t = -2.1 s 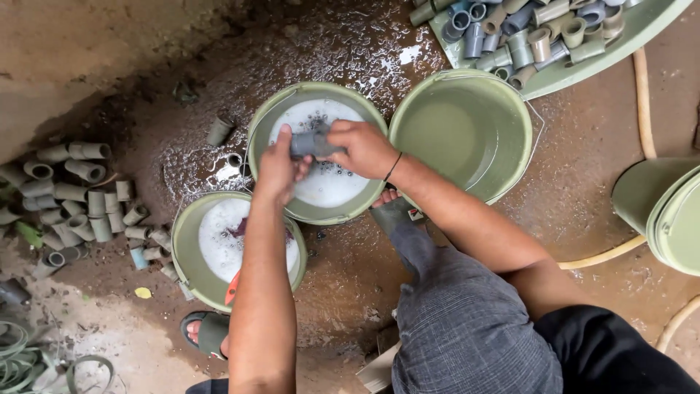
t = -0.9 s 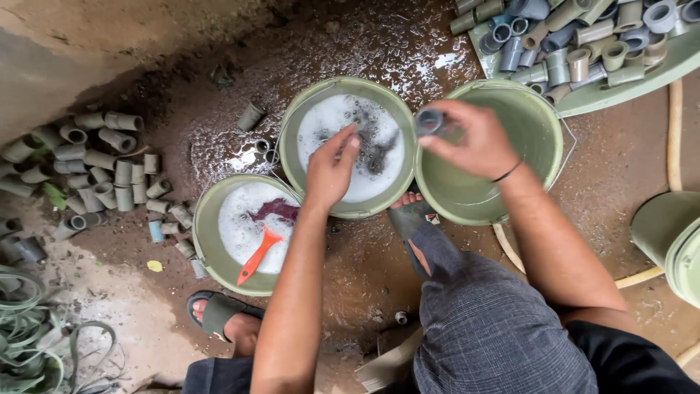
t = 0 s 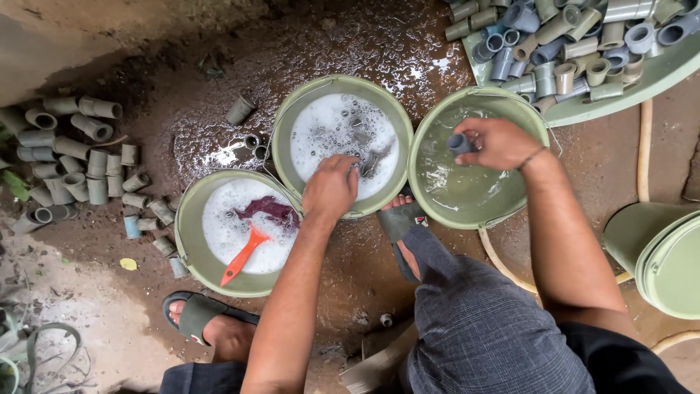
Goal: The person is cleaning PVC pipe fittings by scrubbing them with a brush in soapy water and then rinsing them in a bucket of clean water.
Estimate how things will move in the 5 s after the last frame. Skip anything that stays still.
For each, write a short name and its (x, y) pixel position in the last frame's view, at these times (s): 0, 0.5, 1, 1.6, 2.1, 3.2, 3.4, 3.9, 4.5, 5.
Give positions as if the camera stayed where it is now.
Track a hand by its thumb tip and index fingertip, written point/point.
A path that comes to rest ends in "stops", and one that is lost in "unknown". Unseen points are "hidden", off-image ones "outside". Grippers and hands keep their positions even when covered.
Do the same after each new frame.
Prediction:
blue-gray PVC pipe fitting: (460, 143) (454, 137) (448, 147) (474, 140) (442, 139) (466, 135) (449, 145) (502, 130) (447, 155) (461, 148)
right hand: (458, 168)/(455, 138) (455, 154)/(454, 124) (446, 166)/(446, 150) (469, 156)/(461, 124) (442, 157)/(442, 131) (461, 148)/(472, 108) (448, 160)/(450, 146) (488, 140)/(508, 109) (443, 174)/(439, 153) (460, 166)/(460, 146)

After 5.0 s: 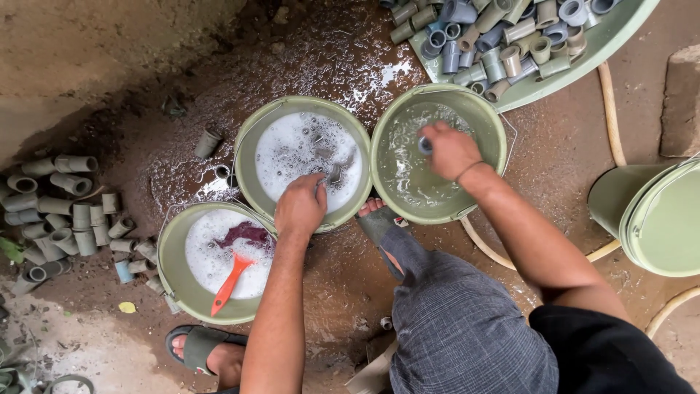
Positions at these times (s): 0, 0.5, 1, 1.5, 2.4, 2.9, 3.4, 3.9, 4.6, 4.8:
blue-gray PVC pipe fitting: (427, 144) (424, 140) (399, 143) (413, 145) (412, 157) (411, 163) (413, 139) (409, 140) (404, 142) (403, 142)
right hand: (429, 162)/(426, 142) (414, 155)/(423, 128) (396, 162)/(391, 138) (419, 163)/(419, 148) (413, 168)/(418, 158) (411, 179)/(412, 163) (416, 151)/(431, 144) (409, 165)/(411, 165) (409, 175)/(408, 159) (400, 155)/(401, 130)

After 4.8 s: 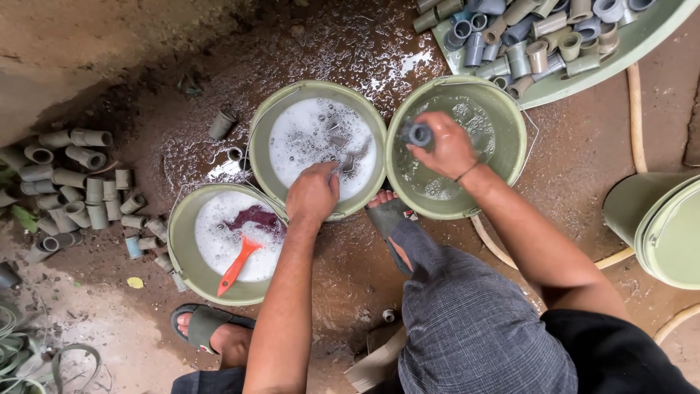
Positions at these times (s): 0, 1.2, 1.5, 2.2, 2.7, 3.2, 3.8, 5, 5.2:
blue-gray PVC pipe fitting: (419, 135) (510, 82) (530, 56) (567, 7) outside outside (573, 4) stops
right hand: (415, 147)/(418, 122) (500, 88)/(510, 53) (429, 169)/(429, 158) (555, 31)/outside outside (580, 15)/outside (524, 54)/(544, 24) outside (578, 12)/outside

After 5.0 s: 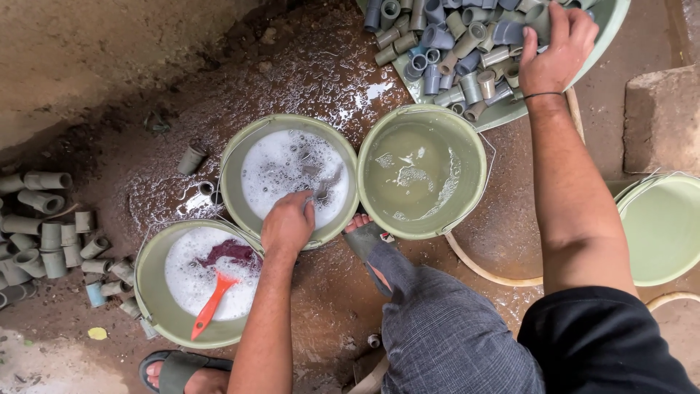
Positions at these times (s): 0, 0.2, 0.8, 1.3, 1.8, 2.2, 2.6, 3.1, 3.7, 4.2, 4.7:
orange-handled paintbrush: (213, 301) (213, 301) (213, 301) (213, 301) (213, 301) (211, 283) (223, 275) (229, 275) (199, 296) (230, 328) (223, 342)
dirty olive-gray PVC pipe fitting: hidden hidden hidden hidden hidden hidden hidden hidden (214, 257) (222, 276) (223, 276)
left hand: (310, 204)/(310, 192) (309, 204)/(309, 192) (310, 204)/(311, 193) (310, 205)/(310, 194) (300, 204)/(299, 190) (238, 276)/(220, 263) (221, 272)/(214, 268) (270, 243)/(262, 230) (230, 259)/(208, 247) (233, 281)/(217, 270) (243, 284)/(231, 274)
right hand: (526, 28)/(550, 3) (514, 44)/(533, 18) (522, 43)/(539, 18) (555, 42)/(560, 8) unknown

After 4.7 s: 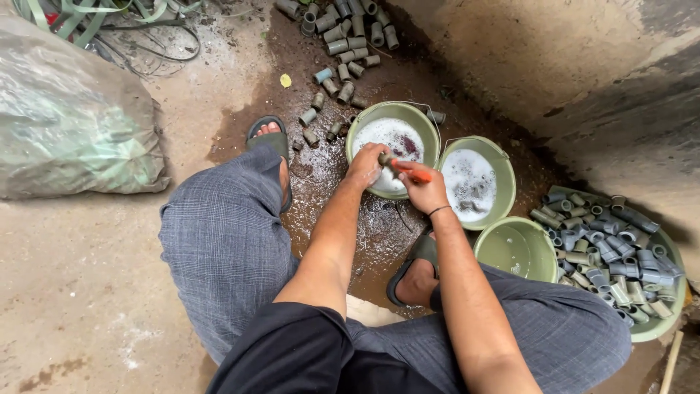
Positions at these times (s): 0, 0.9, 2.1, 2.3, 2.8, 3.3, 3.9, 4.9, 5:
orange-handled paintbrush: (408, 170) (433, 153) (409, 169) (405, 173) (418, 155) (415, 159) (395, 175) (412, 162) (418, 158)
dirty olive-gray PVC pipe fitting: (386, 159) (385, 154) (380, 149) (381, 149) (383, 145) (382, 147) (382, 148) stops
left hand: (381, 174)/(391, 163) (391, 164)/(392, 149) (381, 145)/(381, 136) (382, 144)/(382, 132) (382, 146)/(384, 134) (386, 151)/(386, 138) (384, 146)/(383, 136) (375, 143)/(377, 134) (371, 141)/(376, 135)
right hand: (401, 175)/(397, 163) (422, 159)/(422, 145) (403, 178)/(400, 165) (397, 176)/(396, 172) (412, 158)/(415, 151) (411, 160)/(414, 156) (394, 180)/(394, 174) (414, 162)/(417, 157) (418, 159)/(419, 154)

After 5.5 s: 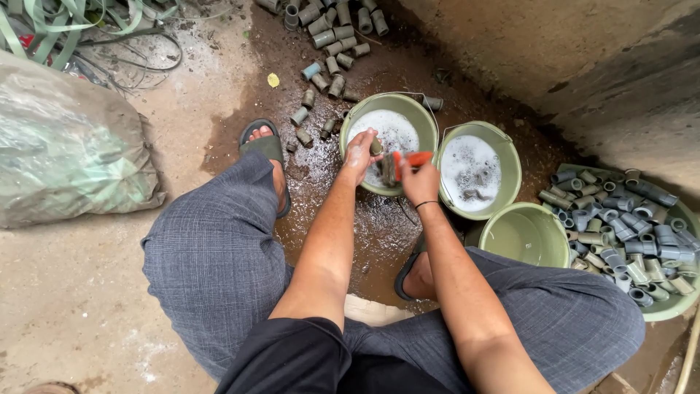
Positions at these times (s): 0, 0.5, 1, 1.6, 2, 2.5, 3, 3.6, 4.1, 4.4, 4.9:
orange-handled paintbrush: (404, 163) (407, 145) (409, 150) (405, 152) (397, 165) (403, 153) (405, 151) (404, 150) (408, 157) (406, 150) (405, 152)
left hand: (366, 129)/(375, 132) (375, 133)/(374, 130) (380, 135)/(380, 136) (374, 134)/(375, 137) (359, 128)/(371, 135) (372, 132)/(366, 128) (378, 138)/(378, 135) (379, 143)/(372, 130) (365, 134)/(371, 134) (374, 138)/(376, 135) (374, 139)/(375, 130)
right hand: (402, 163)/(404, 158) (409, 148)/(413, 142) (413, 150)/(416, 144) (405, 151)/(409, 147) (392, 168)/(394, 160) (406, 149)/(410, 146) (408, 149)/(411, 144) (402, 153)/(405, 146) (406, 154)/(411, 156) (405, 148)/(407, 144) (402, 153)/(402, 146)

